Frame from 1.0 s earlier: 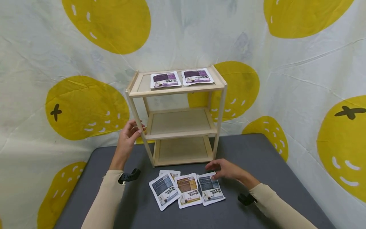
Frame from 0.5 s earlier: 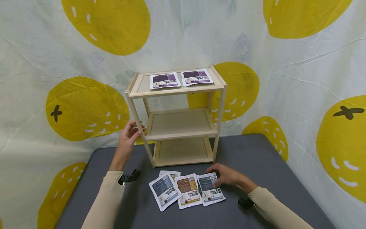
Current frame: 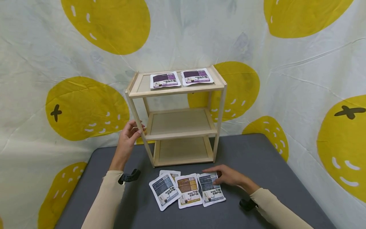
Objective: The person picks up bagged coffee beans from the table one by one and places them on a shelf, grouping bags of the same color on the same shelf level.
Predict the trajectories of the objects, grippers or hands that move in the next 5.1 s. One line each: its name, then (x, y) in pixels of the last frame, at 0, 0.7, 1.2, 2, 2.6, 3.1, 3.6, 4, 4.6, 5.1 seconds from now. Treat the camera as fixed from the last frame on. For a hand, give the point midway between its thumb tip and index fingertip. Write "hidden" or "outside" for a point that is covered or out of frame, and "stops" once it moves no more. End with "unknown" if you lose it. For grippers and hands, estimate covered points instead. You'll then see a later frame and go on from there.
blue and white coffee bag: (211, 188) (211, 188) (210, 186) (210, 174) (207, 166) (205, 159) (202, 152) (201, 147) (196, 138) (191, 132)
right hand: (212, 179) (213, 181) (214, 182) (216, 172) (215, 163) (213, 156) (210, 149) (209, 143) (205, 135) (200, 128)

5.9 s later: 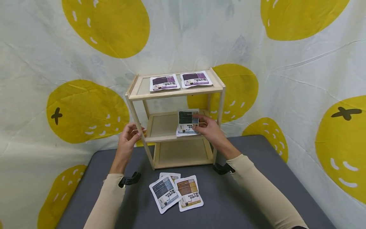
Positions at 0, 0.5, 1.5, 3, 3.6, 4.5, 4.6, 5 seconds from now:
right hand: (196, 121) (196, 120) (200, 120) (176, 152) (172, 165) (169, 180) (168, 182) (167, 187)

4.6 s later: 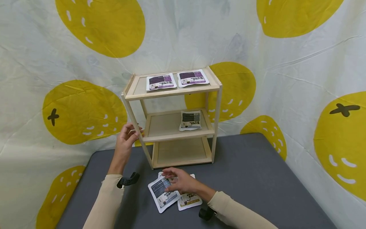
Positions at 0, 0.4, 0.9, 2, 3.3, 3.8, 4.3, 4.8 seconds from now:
blue and white coffee bag: (164, 193) (164, 193) (164, 192) (164, 187) (167, 178) (168, 174) (167, 171) (167, 166)
right hand: (167, 181) (166, 187) (168, 186) (168, 186) (171, 177) (173, 173) (172, 169) (173, 163)

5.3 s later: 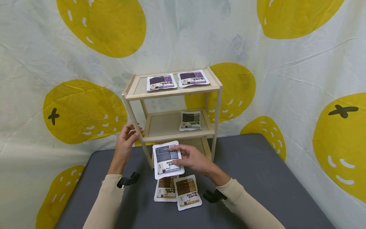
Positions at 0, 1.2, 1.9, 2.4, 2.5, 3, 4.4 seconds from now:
blue and white coffee bag: (168, 160) (167, 143) (168, 134) (167, 129) (167, 129) (165, 126) (164, 122)
right hand: (174, 158) (174, 141) (175, 132) (173, 128) (173, 127) (171, 124) (174, 118)

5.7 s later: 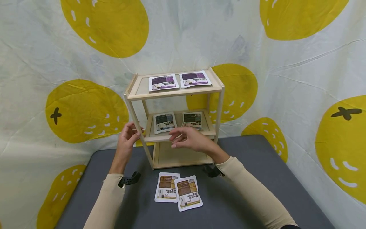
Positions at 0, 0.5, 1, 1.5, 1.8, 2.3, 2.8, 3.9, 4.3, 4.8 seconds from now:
right hand: (174, 141) (177, 151) (181, 160) (186, 167) (190, 171) (193, 176) (195, 179) (190, 187) (189, 189) (190, 186)

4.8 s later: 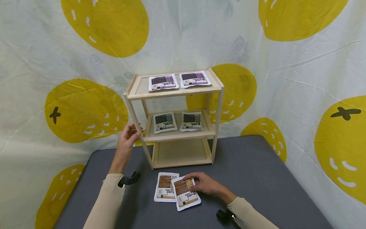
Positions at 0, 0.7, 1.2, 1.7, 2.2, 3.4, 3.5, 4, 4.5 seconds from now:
orange and white coffee bag: (186, 192) (186, 182) (187, 173) (188, 162) (188, 155) (189, 150) stops
right hand: (189, 186) (191, 177) (193, 168) (194, 158) (194, 151) (196, 146) (197, 146) (199, 148) (197, 151)

